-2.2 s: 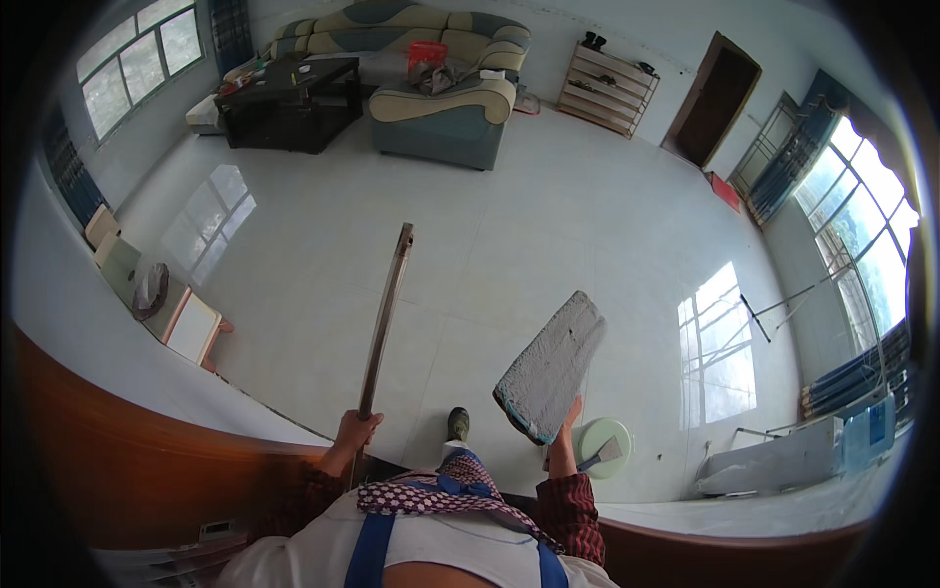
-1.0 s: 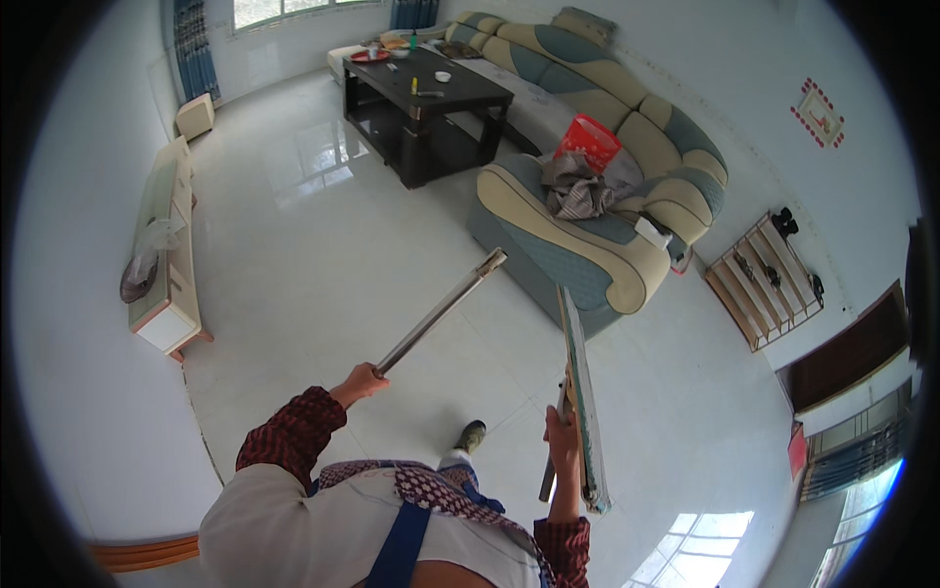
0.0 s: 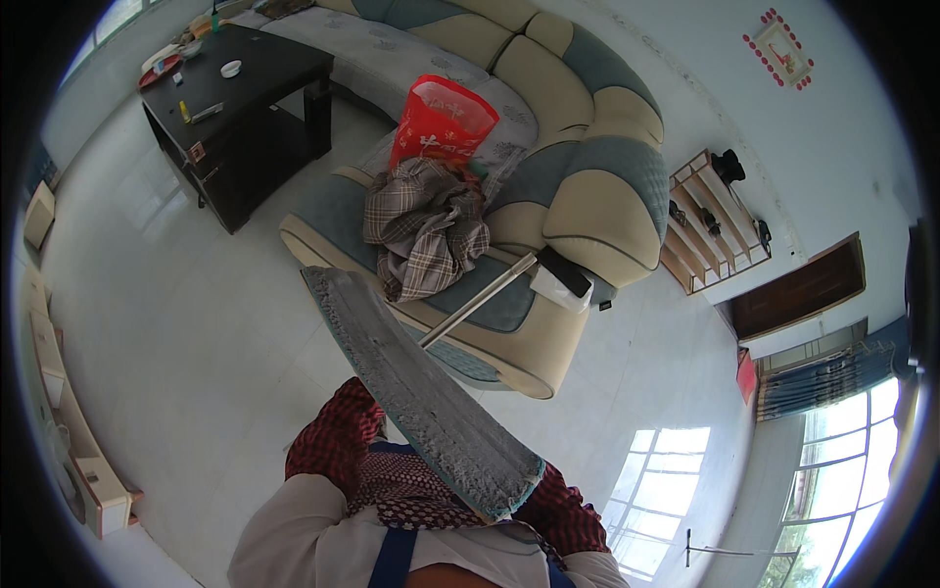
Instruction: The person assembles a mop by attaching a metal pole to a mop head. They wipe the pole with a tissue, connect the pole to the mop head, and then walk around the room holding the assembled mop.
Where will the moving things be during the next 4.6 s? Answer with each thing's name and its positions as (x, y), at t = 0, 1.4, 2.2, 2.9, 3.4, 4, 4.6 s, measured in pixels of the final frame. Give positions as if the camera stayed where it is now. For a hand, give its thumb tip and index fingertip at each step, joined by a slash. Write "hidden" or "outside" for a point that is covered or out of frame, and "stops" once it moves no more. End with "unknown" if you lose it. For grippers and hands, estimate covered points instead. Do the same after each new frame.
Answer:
long metal mop pole: (463, 312) (377, 348) (391, 405) (406, 414) (413, 411) (485, 347) (445, 338)
flat tan mop head with grey pad: (419, 400) (641, 420) (555, 470) (524, 431) (518, 443) stops
short metal tube with cream plastic mop joint: hidden (600, 432) (539, 489) (511, 446) (498, 448) stops
left hand: (417, 362)/(401, 342) (391, 342)/(385, 343) (400, 409)/(391, 407) (407, 413)/(403, 411) (420, 417)/(416, 415) (498, 353)/(503, 345) (455, 340)/(455, 327)
right hand: (436, 400)/(444, 386) (599, 413)/(599, 422) (545, 473)/(542, 477) (514, 434)/(513, 437) (517, 446)/(521, 448) (578, 296)/(589, 293) (562, 289)/(573, 282)

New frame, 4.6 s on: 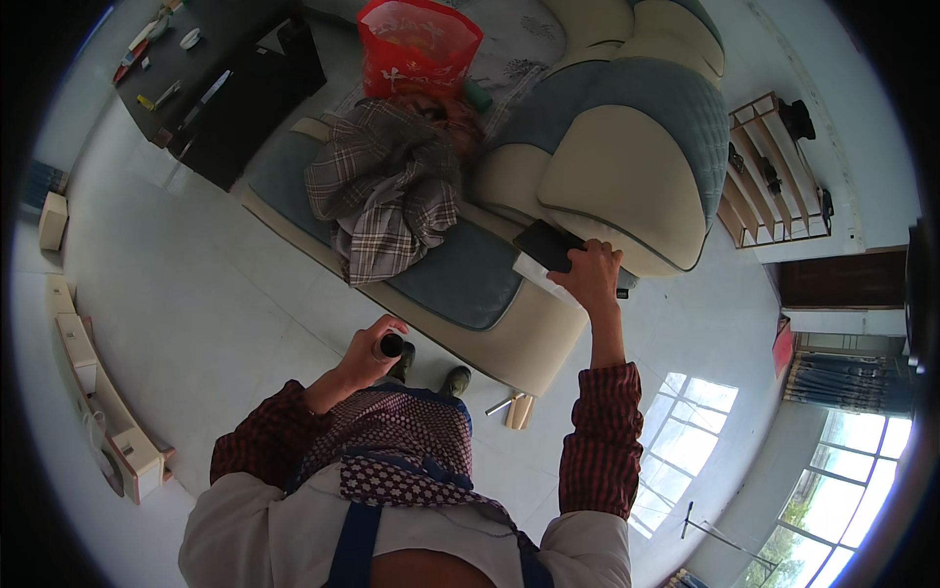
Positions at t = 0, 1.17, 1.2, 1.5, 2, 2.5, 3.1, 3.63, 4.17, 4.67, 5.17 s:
long metal mop pole: (389, 348) (496, 308) (498, 305) (479, 314) (448, 320) (426, 311) (430, 318) (419, 343) (425, 382) (443, 381) (412, 428)
black smartphone: (551, 247) (528, 321) stops
white soft tissue pack: (543, 276) (543, 276) (542, 254) (530, 244) (509, 238) (509, 238) (486, 241) (491, 236) stops
white tissue sheets: hidden (578, 238) (579, 233) (584, 235) (479, 335) (459, 286) (442, 282) (421, 299) (424, 337) (570, 415) (468, 404)
left hand: (402, 350)/(402, 334) (499, 323)/(501, 296) (499, 323)/(501, 296) (485, 327)/(482, 298) (457, 353)/(470, 293) (438, 333)/(444, 304) (436, 344)/(445, 302) (418, 377)/(440, 344) (423, 410)/(451, 375) (467, 402)/(474, 375) (463, 390)/(476, 372)
right hand: (557, 278)/(573, 269) (609, 247)/(607, 241) (611, 248)/(610, 241) (621, 242)/(618, 237) (503, 325)/(501, 322) (515, 212)/(523, 213) (550, 189)/(549, 180) (436, 330)/(442, 337) (433, 379)/(445, 363) (610, 422)/(620, 415) (509, 437)/(516, 422)

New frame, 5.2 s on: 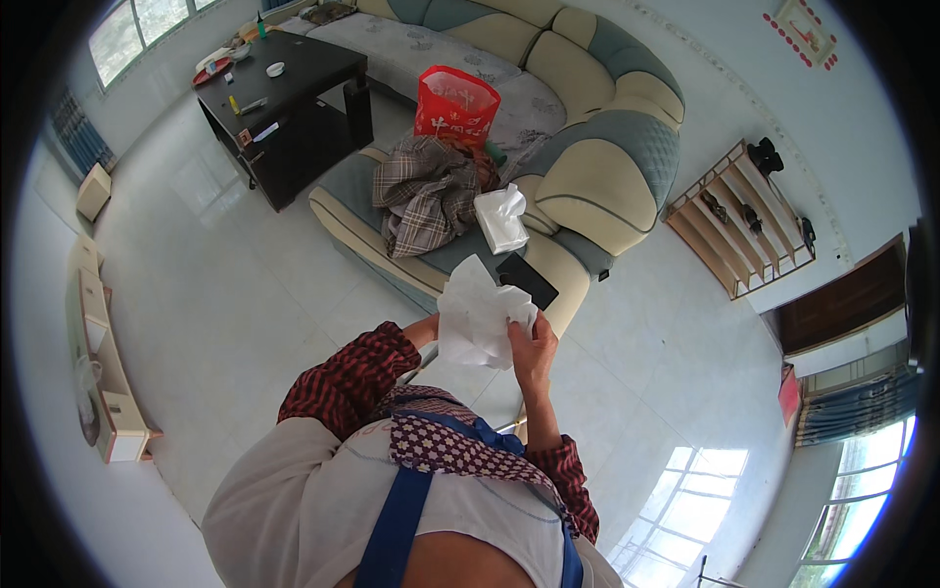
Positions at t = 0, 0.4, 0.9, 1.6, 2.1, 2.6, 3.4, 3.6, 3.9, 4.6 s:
long metal mop pole: (427, 357) (437, 342) (444, 353) (440, 355) (443, 350) (424, 346) (417, 344) (416, 346) (421, 342) (412, 343)
left hand: (475, 316)/(486, 311) (448, 285)/(466, 287) (448, 313)/(457, 290) (464, 291)/(474, 295) (478, 299)/(491, 298) (479, 317)/(492, 309) (465, 294)/(479, 297) (467, 295)/(478, 300) (465, 307)/(482, 303) (462, 293)/(474, 286)
right hand: (512, 324)/(517, 312) (509, 305)/(516, 301) (512, 309)/(517, 308) (537, 320)/(545, 318) (489, 311)/(506, 321) (531, 311)/(535, 322) (497, 332)/(506, 341) (503, 312)/(503, 328) (508, 303)/(507, 319) (503, 303)/(513, 310)

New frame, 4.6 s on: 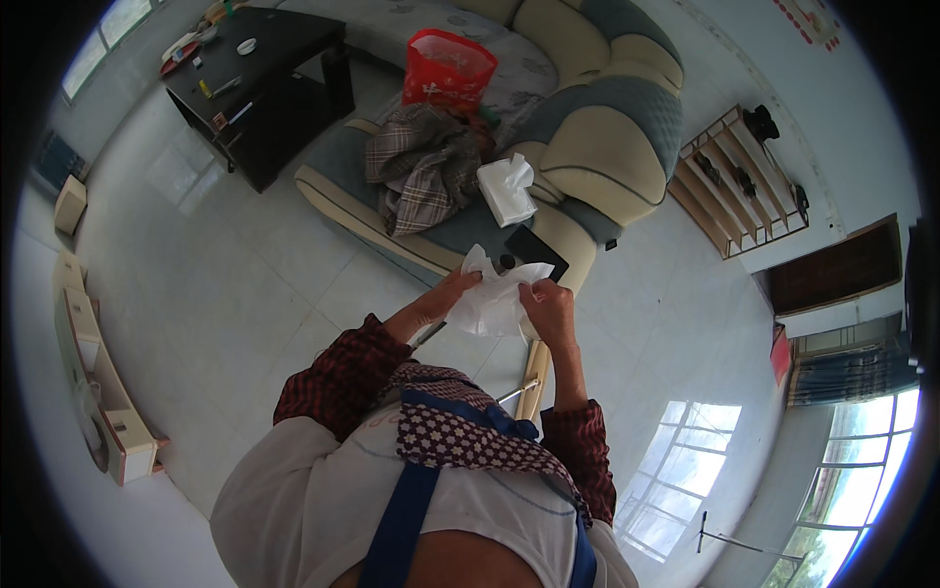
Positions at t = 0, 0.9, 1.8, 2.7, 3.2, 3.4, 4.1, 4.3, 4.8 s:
long metal mop pole: (430, 332) (429, 338) (429, 330) (407, 323) (416, 285) (440, 289) (511, 319) (487, 372) (442, 393)
white tissue sheets: (493, 298) (485, 301) (474, 298) (446, 289) (444, 250) (462, 261) (526, 307) (492, 368) (444, 391)
left hand: (480, 277)/(491, 268) (472, 261)/(485, 263) (471, 263)/(481, 254) (458, 307)/(479, 285) (444, 274)/(452, 257) (464, 280)/(472, 263) (511, 328)/(516, 305) (487, 380)/(488, 363) (445, 400)/(438, 391)
right hand: (524, 287)/(534, 293) (522, 298)/(524, 286) (493, 281)/(494, 273) (466, 274)/(451, 255) (442, 261)/(449, 240) (436, 266)/(457, 250) (533, 313)/(540, 326) (530, 394)/(530, 405) (512, 397)/(512, 403)

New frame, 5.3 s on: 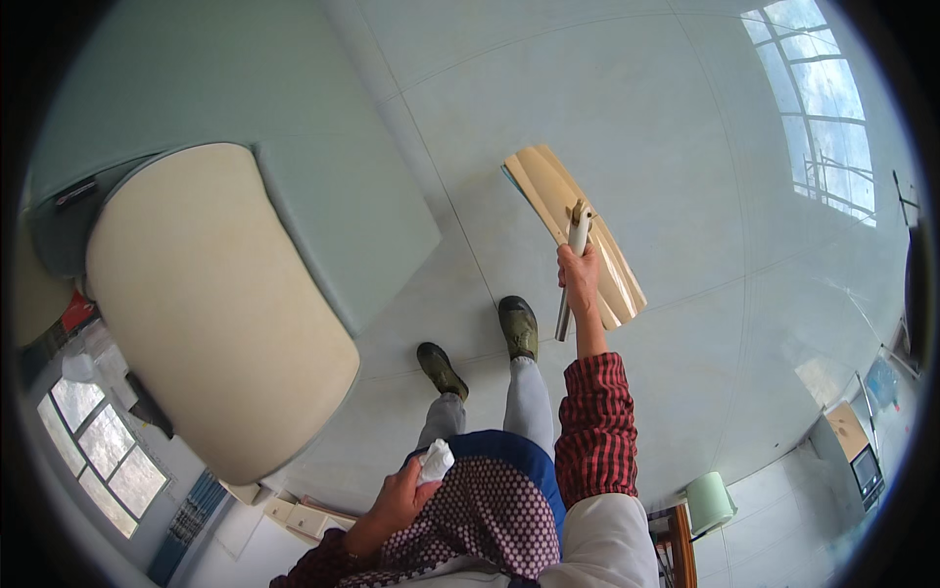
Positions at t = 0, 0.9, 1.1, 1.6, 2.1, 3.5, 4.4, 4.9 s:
long metal mop pole: (432, 469) (457, 572) outside outside outside hidden outside outside
short metal tube with cream plastic mop joint: (573, 272) (649, 487) outside hidden hidden hidden hidden hidden
white tissue sheets: (435, 460) (473, 567) outside outside outside hidden hidden outside
left hand: (440, 482)/(426, 463) outside/(459, 554) outside outside outside unknown
right hand: (570, 245)/(574, 253) (748, 427)/(736, 460) outside unknown

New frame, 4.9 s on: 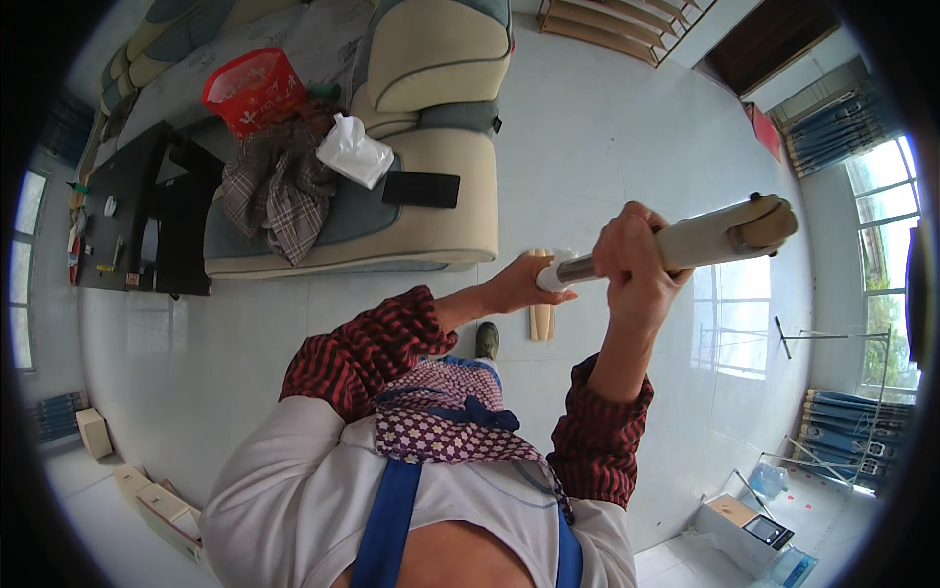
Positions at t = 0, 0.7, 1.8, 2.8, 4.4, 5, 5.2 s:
long metal mop pole: (532, 282) (521, 284) (490, 265) (492, 247) (531, 222) (525, 259) (480, 328)
short metal tube with cream plastic mop joint: (661, 250) (661, 259) (644, 248) (638, 163) (636, 132) (678, 230) (743, 307)
white tissue sheets: (554, 272) (556, 275) (602, 259) (579, 233) (563, 203) (556, 250) (560, 299)
left hand: (569, 298)/(570, 287) (565, 297)/(566, 282) (588, 282)/(580, 259) (578, 252)/(578, 236) (575, 214)/(568, 208) (568, 271)/(565, 262) (572, 331)/(560, 323)
right hand: (623, 219)/(627, 247) (623, 227)/(650, 222) (738, 204)/(718, 223) (648, 136)/(634, 161) (592, 119)/(597, 148) (618, 199)/(627, 238) (672, 301)/(696, 292)

